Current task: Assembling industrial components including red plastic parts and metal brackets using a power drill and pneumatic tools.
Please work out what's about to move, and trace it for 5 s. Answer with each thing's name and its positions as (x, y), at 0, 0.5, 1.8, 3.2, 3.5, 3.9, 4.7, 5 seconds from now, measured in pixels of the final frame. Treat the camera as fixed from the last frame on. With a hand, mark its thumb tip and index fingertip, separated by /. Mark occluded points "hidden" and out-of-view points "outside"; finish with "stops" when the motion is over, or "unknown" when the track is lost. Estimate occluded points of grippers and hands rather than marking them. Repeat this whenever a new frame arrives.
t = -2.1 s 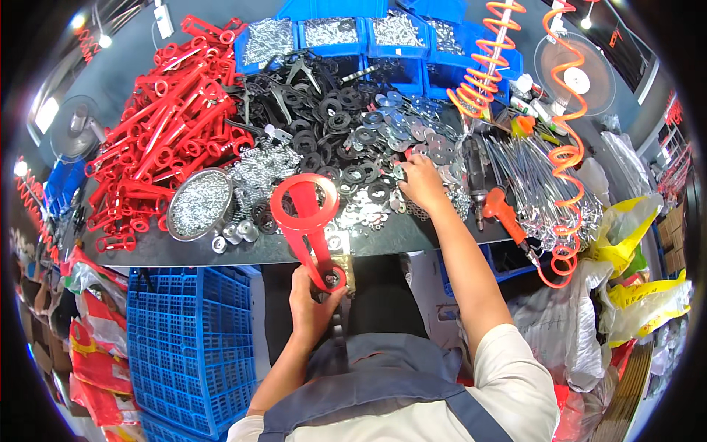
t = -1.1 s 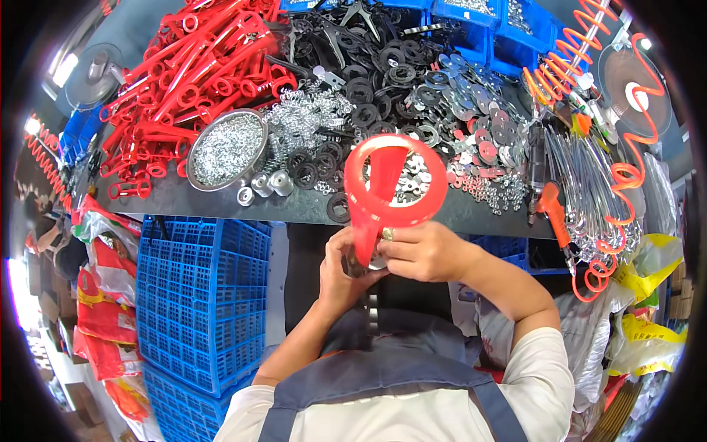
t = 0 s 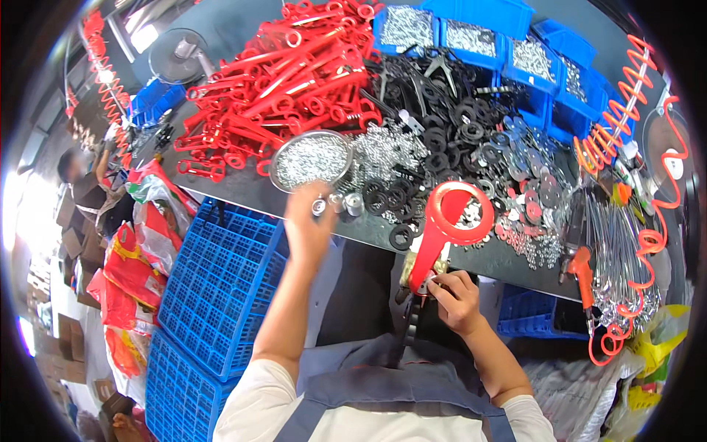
red caulking gun frame with black handle: (433, 245) (427, 243) (432, 241) (432, 241) (432, 241) (424, 244) (389, 286) (432, 244)
orange pneumatic drill: (581, 269) (581, 269) (521, 320) (502, 328) (521, 310) (481, 276) (424, 273) (436, 245)
small screw: hidden hidden (391, 292) (414, 307) (442, 286) hidden hidden hidden
left hand: (335, 206)/(327, 190) (291, 136)/(292, 139) (380, 290)/(384, 286) (397, 299)/(403, 299) (403, 311)/(404, 302) (416, 302)/(422, 290) (410, 304)/(410, 300) (417, 300)/(420, 292)
right hand: (437, 294)/(432, 283) (443, 293)/(440, 285) (516, 360)/(500, 314) (480, 356)/(481, 327) (499, 338)/(502, 304) (482, 300)/(472, 281) (471, 285)/(462, 281) (468, 281)/(460, 277)

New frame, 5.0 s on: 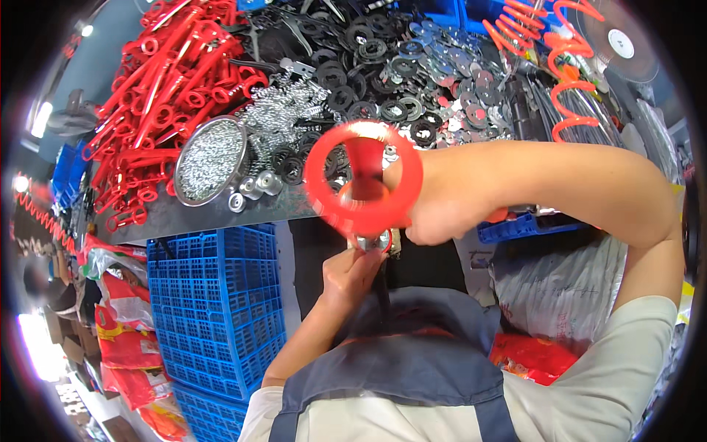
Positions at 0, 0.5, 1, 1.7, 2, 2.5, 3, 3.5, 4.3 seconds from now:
red caulking gun frame with black handle: (365, 199) (366, 193) (366, 193) (366, 193) (366, 193) (375, 191) (391, 198) (372, 184) (211, 283)
orange pneumatic drill: (370, 199) (487, 260) (475, 275) (461, 276) (448, 291) (489, 249) (414, 235) (528, 186) (558, 164)
small screw: hidden hidden (352, 286) (341, 290) (344, 285) (388, 242) hidden hidden hidden
left hand: (380, 256)/(378, 248) (319, 261)/(324, 247) (330, 280)/(342, 281) (321, 282)/(338, 290) (324, 273)/(345, 289) (365, 267)/(349, 248) (395, 250)/(369, 220) (302, 220)/(275, 196) (210, 320)/(278, 258)
right hand: (421, 232)/(411, 226) (485, 308)/(474, 276) (458, 321)/(442, 289) (444, 322)/(428, 292) (435, 331)/(421, 307) (471, 296)/(463, 267) (443, 271)/(417, 238) (534, 236)/(523, 198) (391, 285)/(390, 267)

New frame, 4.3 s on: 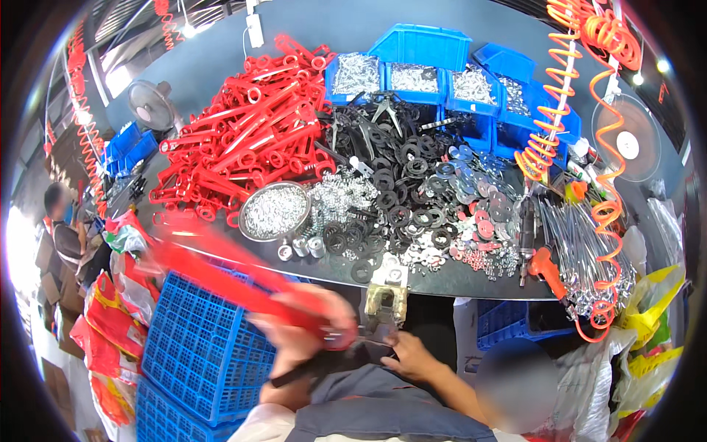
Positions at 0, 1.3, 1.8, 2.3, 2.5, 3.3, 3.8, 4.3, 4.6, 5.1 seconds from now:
red caulking gun frame with black handle: (260, 293) (283, 291) (392, 301) (385, 275) (377, 271) (374, 269) (349, 269) (350, 278) (347, 278) (369, 259)
black pneumatic screwdriver: (527, 229) (527, 229) (527, 229) (527, 229) (527, 229) (527, 229) (527, 229) (533, 221) (530, 242) (524, 246)
left hand: (254, 314)/(319, 290) (326, 310)/(346, 284) (398, 302)/(398, 291) (396, 292)/(399, 282) (393, 289)/(398, 280) (389, 290)/(392, 276) (378, 290)/(376, 274) (378, 292)/(378, 274) (377, 292)/(377, 274) (388, 282)/(391, 275)
right hand: (387, 355)/(389, 340) (395, 328)/(394, 325) (389, 286)/(400, 268) (393, 280)/(401, 267) (391, 283)/(397, 267) (388, 266)/(381, 246) (440, 246)/(443, 225) (515, 237)/(522, 227) (510, 240)/(520, 236) (500, 241)/(504, 242)

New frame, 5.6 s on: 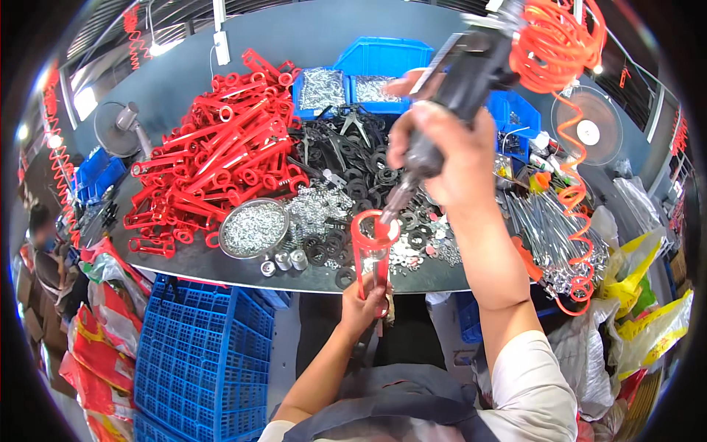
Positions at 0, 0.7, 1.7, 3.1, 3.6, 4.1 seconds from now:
red caulking gun frame with black handle: (373, 263) (372, 268) (374, 265) (250, 302) (249, 342) (190, 298)
black pneumatic screwdriver: (455, 99) (357, 139) (502, 227) stops
left hand: (379, 286)/(385, 282) (376, 289)/(383, 284) (379, 279)/(380, 275) (258, 307)/(261, 289) (237, 347)/(238, 328) (193, 300)/(181, 284)
right hand: (416, 110)/(411, 98) (334, 188)/(340, 161) (344, 365)/(339, 363) (362, 368)/(358, 317) (348, 356)/(340, 350) (341, 371)/(338, 370)

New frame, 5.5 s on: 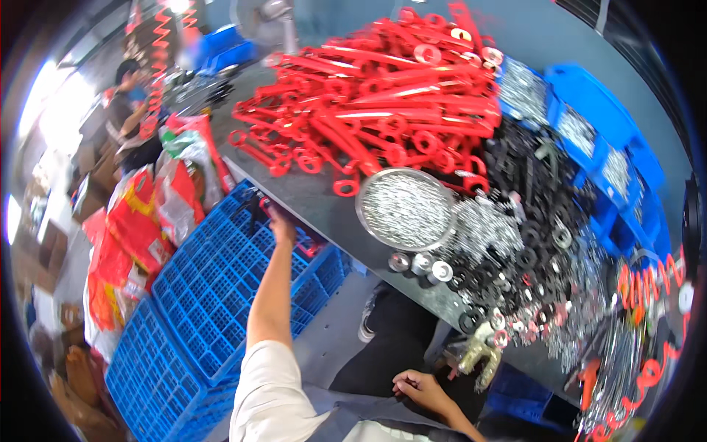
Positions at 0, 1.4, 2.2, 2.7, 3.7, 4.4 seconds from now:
red caulking gun frame with black handle: (285, 224) (248, 223) stops
black caulking gun handle: hidden (513, 159) (488, 352) (396, 386) (442, 383) (401, 377)
left hand: (264, 224)/(246, 210) (290, 343)/(275, 327) (372, 379)/(380, 354) (421, 388)/(422, 348) (439, 385)/(439, 368) (400, 367)/(400, 360)
right hand: (390, 388)/(385, 386) (529, 163)/(525, 168) (525, 357)/(528, 349) (510, 336)/(516, 328) (453, 389)/(467, 389) (553, 299)/(552, 288)

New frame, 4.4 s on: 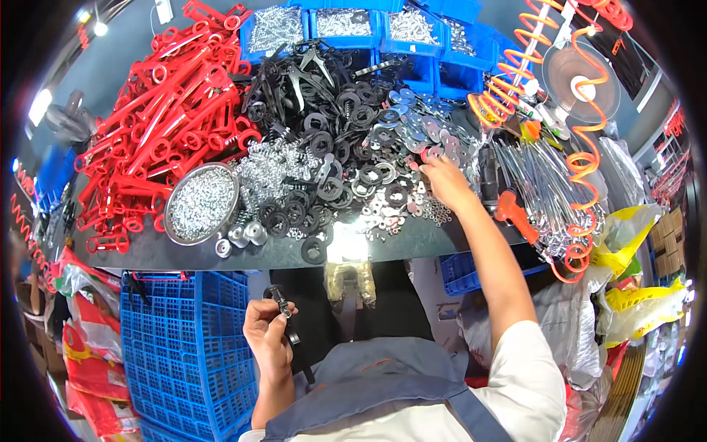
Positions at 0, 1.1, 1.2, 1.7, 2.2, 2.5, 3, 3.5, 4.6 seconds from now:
black caulking gun handle: (287, 326) (311, 340) (312, 330) (253, 334) (283, 325) (281, 312) (258, 299) (247, 255) (286, 336)
steel plunger rod: hidden hidden hidden hidden hidden (512, 262) (316, 293) (320, 283) hidden
metal release plate: hidden (309, 323) (312, 314) (240, 309) (279, 301) (277, 299) (261, 287) hidden hidden
left hand: (281, 317)/(273, 311) (305, 319)/(298, 311) (310, 324)/(300, 306) (238, 327)/(231, 291) (274, 315)/(265, 284) (283, 316)/(259, 290) (271, 309)/(244, 295) (277, 282)/(272, 260) (311, 354)/(319, 327)
right hand: (429, 176)/(421, 168) (322, 339)/(313, 334) (329, 335)/(319, 329) (521, 214)/(524, 217) (544, 224)/(545, 227) (504, 257)/(497, 253) (391, 307)/(357, 300) (357, 308)/(345, 287) (340, 331)/(334, 311)

